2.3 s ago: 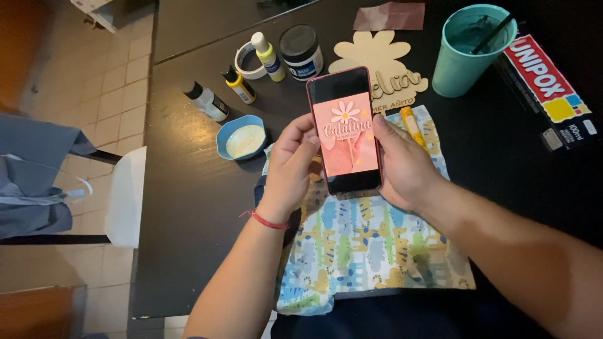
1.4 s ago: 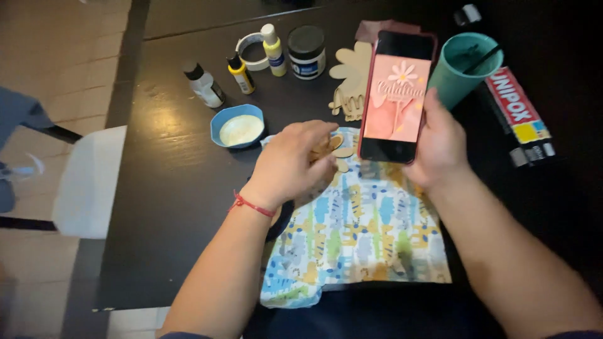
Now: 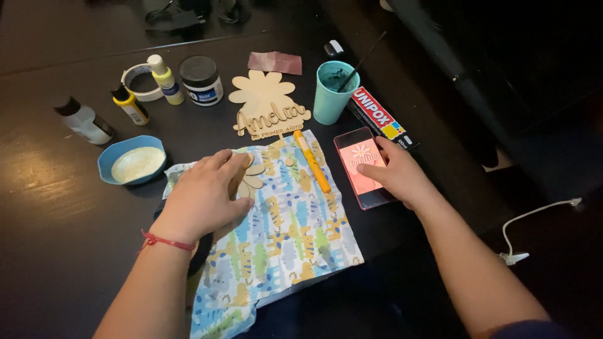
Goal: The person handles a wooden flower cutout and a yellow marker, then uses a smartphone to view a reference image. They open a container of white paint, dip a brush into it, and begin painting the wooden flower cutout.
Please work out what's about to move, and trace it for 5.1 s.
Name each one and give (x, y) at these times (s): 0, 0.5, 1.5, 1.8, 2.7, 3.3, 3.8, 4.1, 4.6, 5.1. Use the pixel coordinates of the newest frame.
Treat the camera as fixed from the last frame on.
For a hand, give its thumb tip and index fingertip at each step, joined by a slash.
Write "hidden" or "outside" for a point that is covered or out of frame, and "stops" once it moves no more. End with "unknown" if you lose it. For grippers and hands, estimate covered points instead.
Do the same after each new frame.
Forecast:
smartphone in red case: (365, 168) (363, 161) (369, 153) (368, 152) (372, 164) (376, 159) stops
small wooden flower cutout: (246, 176) (248, 178) (266, 203) (265, 203) (260, 205) (253, 205) (265, 203) stops
left hand: (251, 202)/(245, 158) (248, 198)/(244, 152) (252, 224)/(259, 192) (263, 228)/(254, 188) (240, 233)/(253, 189) (217, 237)/(244, 195) (247, 231)/(253, 191) (241, 229)/(246, 204) (260, 230)/(252, 190) (230, 139)/(217, 92)
right hand: (356, 172)/(377, 141) (349, 176)/(382, 141) (359, 169)/(378, 147) (355, 166)/(373, 133) (371, 202)/(395, 164) (333, 199)/(346, 164) (317, 187)/(320, 156) (316, 188)/(323, 157) (312, 241)/(305, 223) (311, 241)/(305, 225)

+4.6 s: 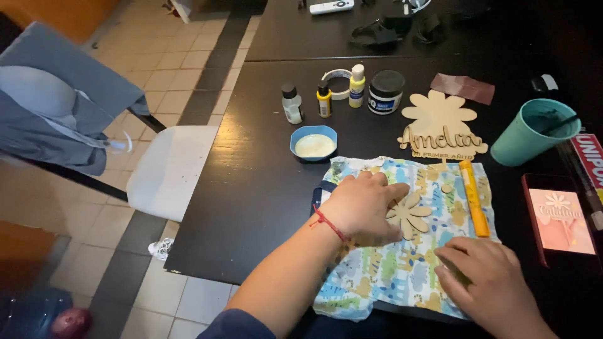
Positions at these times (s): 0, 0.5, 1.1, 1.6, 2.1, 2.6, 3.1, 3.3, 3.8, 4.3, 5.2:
white paint jar: (384, 99) (384, 99) (396, 97) (488, 303) (415, 338) (418, 289) (395, 271) (396, 276) (408, 266) (404, 270) (400, 269)
black jar lid: (388, 82) (388, 82) (400, 80) (463, 297) (387, 308) (383, 285) (365, 270) (367, 275) (379, 265) (375, 269) (371, 268)
left hand: (400, 235)/(402, 197) (405, 146)/(406, 103) (391, 96)/(406, 71) outside/(520, 256) outside (308, 325)/(303, 310) (346, 302)/(358, 282) (357, 296)/(359, 280) (360, 304)/(372, 295) (375, 320)/(370, 271) (357, 317)/(361, 289)
right hand: (440, 272)/(437, 251) (441, 272)/(438, 253) (447, 272)/(441, 254) (511, 295)/(447, 254) (425, 297)/(368, 299) (422, 298)/(402, 261) (382, 282)/(383, 249) (387, 285)/(385, 251) (402, 271)/(397, 243) (399, 272)/(392, 243) (392, 272)/(389, 245)

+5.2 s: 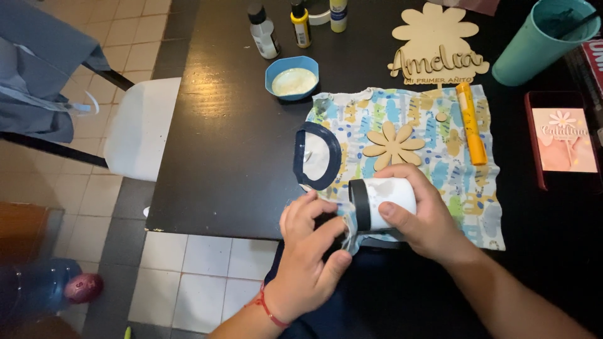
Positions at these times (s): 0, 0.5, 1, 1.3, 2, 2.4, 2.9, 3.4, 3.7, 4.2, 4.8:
white paint jar: (390, 203) (393, 206) (419, 191) (423, 190) (407, 196) (404, 199) (396, 208) (392, 209) (388, 212) (386, 207) (377, 203)
black jar lid: (359, 205) (363, 211) (393, 198) (400, 195) (382, 206) (376, 210) (366, 218) (362, 218) (357, 218) (357, 218) (348, 213)
left hand: (343, 253)/(349, 226) (355, 246)/(344, 205) (372, 272)/(365, 233) (383, 277)/(372, 222) (351, 260)/(348, 232) (339, 242)/(330, 234) (342, 209)/(334, 213) (337, 204)/(338, 207) (344, 212)/(342, 214) (337, 202)/(333, 202) (331, 201)/(330, 200)
right hand: (382, 206)/(378, 180) (387, 205)/(378, 182) (432, 175)/(398, 170) (437, 168)/(394, 171) (417, 187)/(385, 177) (410, 195)/(383, 180) (400, 209)/(382, 181) (392, 213)/(376, 184) (384, 227)/(381, 185) (392, 208)/(370, 180) (380, 207)/(355, 180)

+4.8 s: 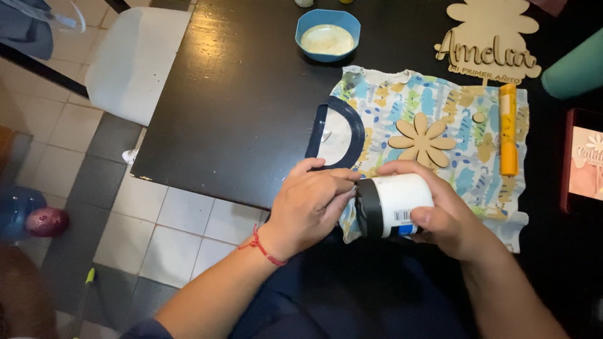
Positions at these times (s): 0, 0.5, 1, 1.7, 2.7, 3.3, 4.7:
white paint jar: (403, 204) (400, 198) (396, 197) (418, 177) (393, 187) (391, 189) (393, 171)
black jar lid: (368, 209) (367, 206) (367, 207) (387, 189) (366, 198) (365, 199) (360, 181)
patterned cloth shirt: (418, 160) (415, 160) (414, 161) (413, 157) (415, 156) (412, 155) (382, 147)
left hand: (351, 192)/(350, 191) (349, 189)/(346, 191) (349, 186)/(349, 182) (349, 194)/(348, 191) (341, 189)/(332, 193) (335, 188)/(324, 202) (337, 189)/(339, 182)
right hand: (412, 212)/(378, 174) (414, 215)/(403, 149) (405, 202)/(388, 156) (428, 182)/(400, 143) (402, 192)/(384, 155) (404, 188)/(382, 158) (391, 192)/(375, 150)

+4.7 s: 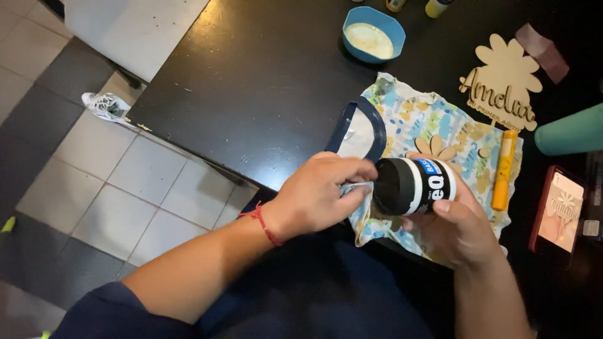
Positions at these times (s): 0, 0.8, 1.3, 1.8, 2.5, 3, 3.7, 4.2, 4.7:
white paint jar: (431, 184) (418, 205) (417, 198) (418, 204) (418, 205) (414, 208) (409, 209) (405, 207) (530, 210)
black jar lid: (393, 186) (383, 202) (382, 202) (381, 205) (382, 203) (379, 204) (373, 206) (373, 202) (509, 181)
patterned cloth shirt: (424, 158) (426, 170) (426, 164) (427, 170) (426, 170) (425, 172) (426, 172) (424, 170) (411, 182)
left hand: (365, 188)/(369, 182) (362, 189)/(356, 187) (358, 186)/(374, 167) (363, 186)/(376, 168) (361, 186)/(370, 174) (360, 182)/(369, 170) (359, 187)/(373, 170) (364, 192)/(366, 179) (381, 179)/(393, 164)
right hand: (431, 204)/(410, 160) (445, 188)/(423, 234) (457, 186)/(418, 152) (431, 203)/(410, 160) (416, 227)/(403, 173) (423, 213)/(393, 191) (414, 220)/(399, 190) (412, 211)/(401, 192) (568, 223)/(494, 169)

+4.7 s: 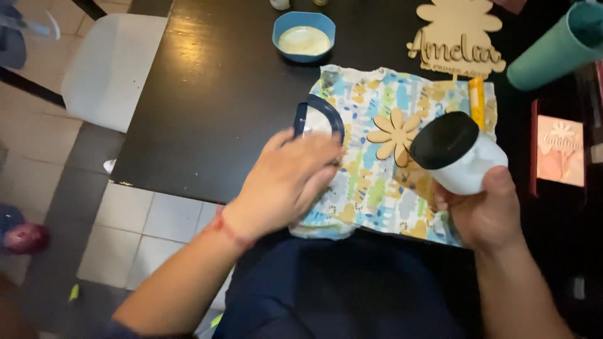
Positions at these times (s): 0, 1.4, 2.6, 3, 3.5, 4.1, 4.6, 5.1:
white paint jar: (471, 164) hidden (474, 176) (479, 179) (477, 106) (386, 74) stops
black jar lid: (444, 140) (421, 306) (441, 153) (379, 111) (337, 116) (322, 105) (323, 97) (326, 99)
left hand: (329, 172)/(341, 155) (480, 307)/(477, 287) (458, 127)/(460, 127) (362, 84)/(396, 80) (342, 77)/(340, 74) (320, 127)/(327, 65) (334, 96)/(330, 57) (332, 90)/(338, 82)
right hand: (494, 169)/(437, 130) (419, 218)/(413, 193) (417, 184)/(506, 145) (422, 186)/(507, 146) (425, 136)/(488, 79) (371, 103)/(408, 48) outside outside

